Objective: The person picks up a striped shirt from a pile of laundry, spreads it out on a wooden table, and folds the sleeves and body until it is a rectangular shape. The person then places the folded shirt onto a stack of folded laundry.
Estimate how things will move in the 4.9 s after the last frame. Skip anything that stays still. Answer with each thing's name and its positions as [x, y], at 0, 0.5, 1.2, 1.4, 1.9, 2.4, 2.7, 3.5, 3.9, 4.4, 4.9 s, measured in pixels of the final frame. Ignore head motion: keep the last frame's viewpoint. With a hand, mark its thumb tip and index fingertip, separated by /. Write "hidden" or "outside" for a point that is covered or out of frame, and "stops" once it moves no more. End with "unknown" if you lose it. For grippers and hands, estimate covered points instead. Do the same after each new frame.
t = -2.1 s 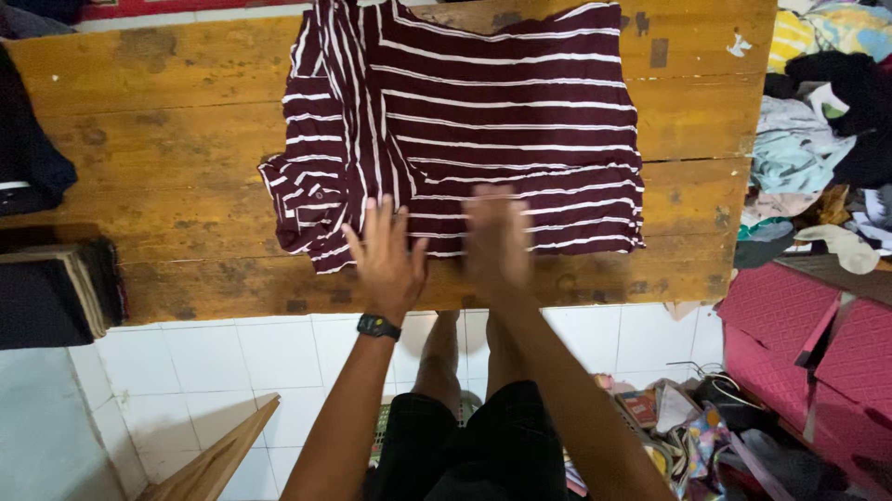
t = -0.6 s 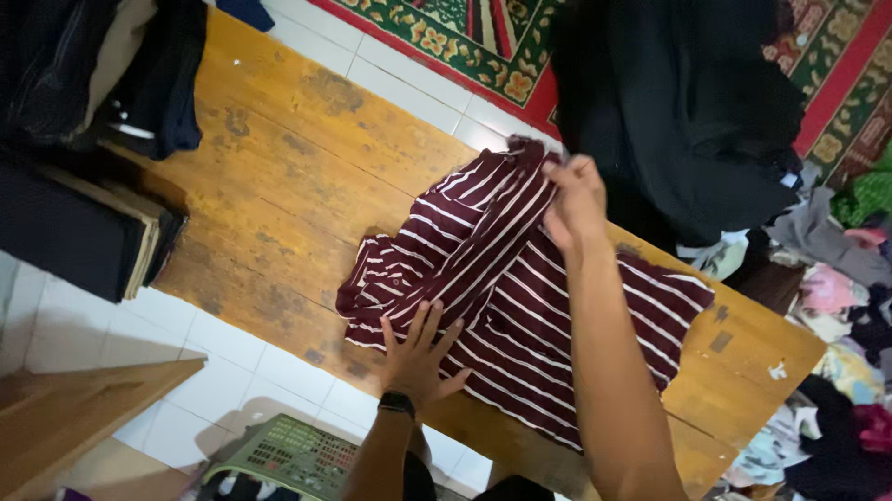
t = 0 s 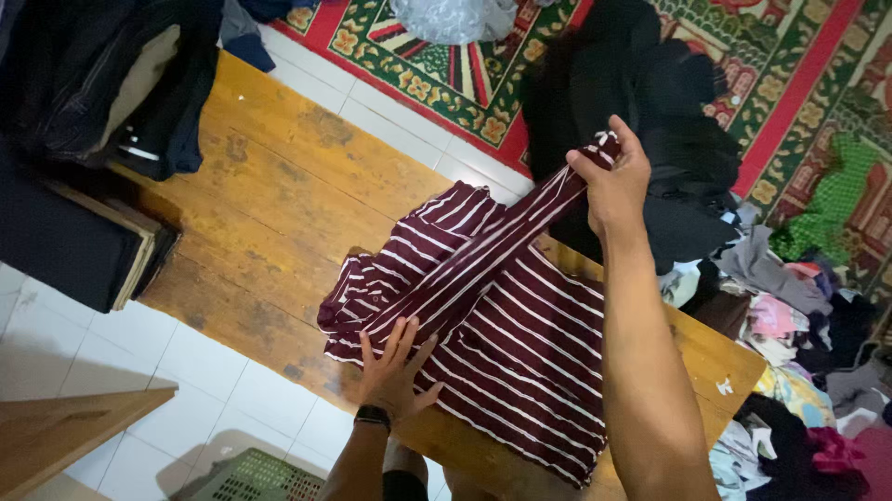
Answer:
maroon shirt with white stripes: [481, 320] [484, 341] [504, 356] [504, 364] [503, 344] [505, 374] [498, 368] [479, 415] [475, 401] [470, 396] [464, 392]
left hand: [441, 383]/[433, 334] [444, 389]/[437, 338] [432, 385]/[420, 362] [417, 385]/[405, 365] [449, 381]/[431, 340] [449, 417]/[429, 372] [444, 261]/[427, 230] [374, 407]/[374, 395] [364, 404]/[364, 386] [443, 383]/[422, 334] [439, 383]/[420, 336]
right hand: [574, 155]/[607, 118] [518, 254]/[533, 233] outside outside [541, 432]/[559, 409] [567, 467]/[596, 446] [634, 363]/[647, 334] outside outside/[586, 498] [535, 425]/[580, 406] [470, 236]/[515, 208]

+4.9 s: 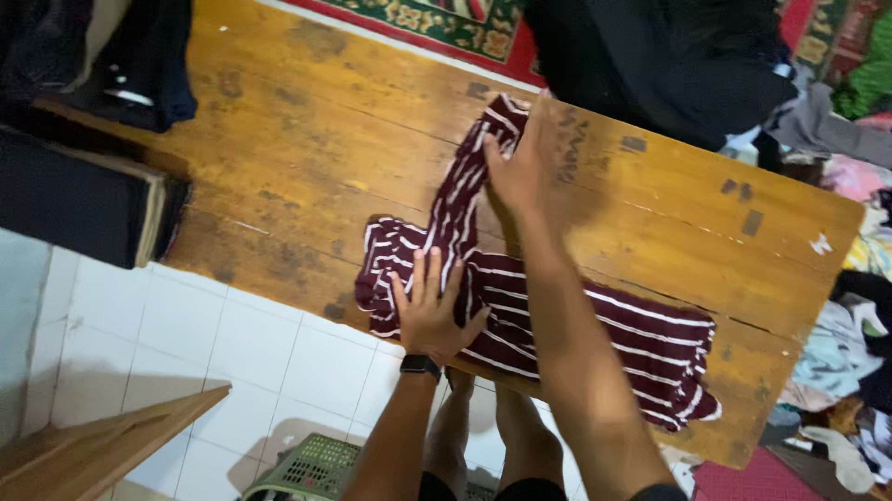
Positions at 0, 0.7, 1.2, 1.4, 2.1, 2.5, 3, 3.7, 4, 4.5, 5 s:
maroon shirt with white stripes: [516, 309] [506, 344] [542, 360] [535, 358] [511, 343] [513, 342] [517, 347] [529, 350] [524, 345] [526, 344] [516, 344]
left hand: [486, 308]/[456, 258] [444, 323]/[425, 288] [437, 339]/[441, 330] [449, 310]/[442, 305] [500, 363]/[502, 310] [495, 372]/[499, 307] [500, 373]/[503, 308] [501, 374]/[504, 305] [504, 382]/[510, 306] stops
right hand: [493, 136]/[541, 87] [512, 456]/[538, 455] [708, 443]/[730, 431] [715, 408]/[721, 403] [686, 382]/[692, 386] [711, 385]/[727, 394] [699, 391]/[701, 362] [709, 412]/[746, 363] [678, 403]/[731, 353] [507, 356]/[515, 322] [643, 375]/[685, 352]

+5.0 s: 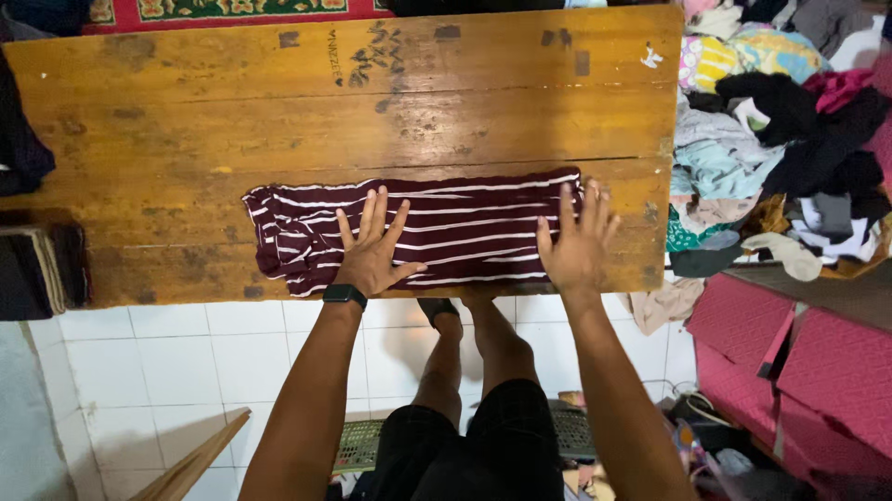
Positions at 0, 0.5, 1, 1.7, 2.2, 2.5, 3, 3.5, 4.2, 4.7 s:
maroon shirt with white stripes: [421, 232] [431, 233] [388, 240] [388, 233] [383, 233] [395, 224] [387, 208] [393, 232] [452, 402] outside
left hand: [426, 272]/[406, 201] [517, 265]/[503, 220] [373, 225]/[414, 213] [436, 256]/[432, 224] [389, 243]/[392, 221] [384, 229]/[379, 206] [384, 218]/[391, 189] [385, 232]/[362, 201] [429, 364]/[473, 300] outside
right hand: [543, 222]/[571, 187] [567, 223]/[589, 202] [461, 263]/[468, 230] [474, 234]/[496, 213] [391, 263]/[396, 238] [385, 263]/[384, 228] [384, 251]/[384, 209] [411, 245]/[429, 220] outside/[378, 465] outside

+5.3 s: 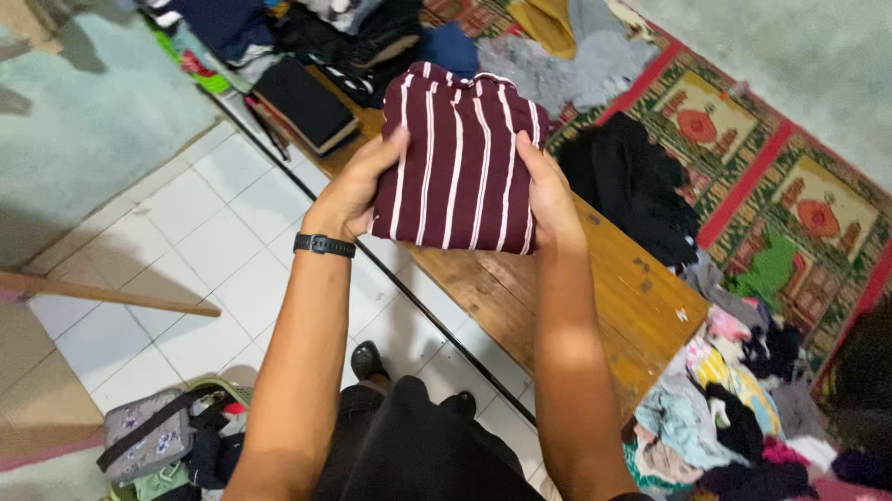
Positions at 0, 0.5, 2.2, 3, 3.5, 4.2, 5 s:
maroon shirt with white stripes: [460, 160] [284, 66] outside outside outside outside outside
left hand: [403, 130]/[434, 125] [211, 50]/[238, 29] outside outside outside outside outside
right hand: [525, 137]/[503, 136] [346, 36]/[336, 43] outside outside outside outside outside

